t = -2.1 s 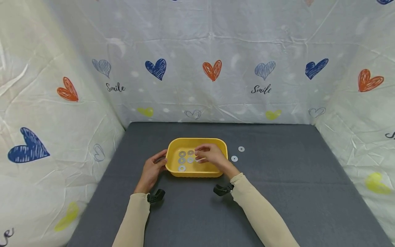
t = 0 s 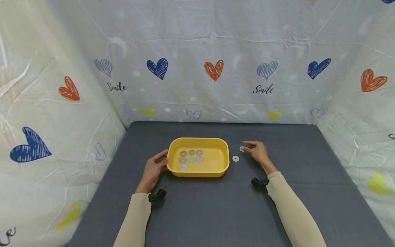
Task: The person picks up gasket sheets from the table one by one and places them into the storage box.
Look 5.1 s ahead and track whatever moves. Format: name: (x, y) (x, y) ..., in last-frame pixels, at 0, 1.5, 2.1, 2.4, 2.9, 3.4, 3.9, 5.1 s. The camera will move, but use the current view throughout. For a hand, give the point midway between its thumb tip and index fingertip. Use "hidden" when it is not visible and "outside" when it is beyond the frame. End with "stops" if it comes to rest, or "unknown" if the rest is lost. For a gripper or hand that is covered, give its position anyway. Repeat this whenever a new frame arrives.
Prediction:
silver round gasket washer: (243, 149) (245, 149) (244, 150) (242, 151) (235, 152) (226, 147) (213, 149) (198, 157)
right hand: (230, 144) (233, 147) (232, 148) (230, 149) (224, 150) (214, 145) (202, 146) (187, 153)

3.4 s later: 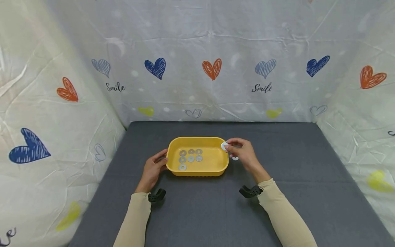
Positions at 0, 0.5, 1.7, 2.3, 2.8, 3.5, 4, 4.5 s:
silver round gasket washer: (225, 146) (211, 148) (197, 156) (194, 161) (194, 165) stops
right hand: (213, 144) (201, 146) (186, 153) (184, 158) (183, 161) (185, 160) (188, 150) (199, 150)

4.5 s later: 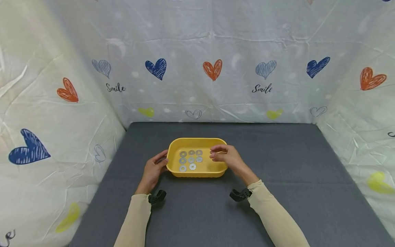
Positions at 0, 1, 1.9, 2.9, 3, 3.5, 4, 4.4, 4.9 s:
silver round gasket washer: (235, 158) (235, 158) (235, 158) (235, 158) (235, 159) (237, 159) (237, 158) (236, 156) (230, 152)
right hand: (200, 151) (227, 154) (225, 156) (223, 157) (224, 157) (227, 157) (226, 155) (224, 153) (218, 149)

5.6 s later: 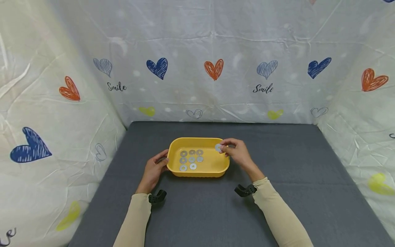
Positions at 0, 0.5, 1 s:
silver round gasket washer: (219, 148) (209, 151) (203, 155)
right hand: (208, 145) (198, 149) (193, 152)

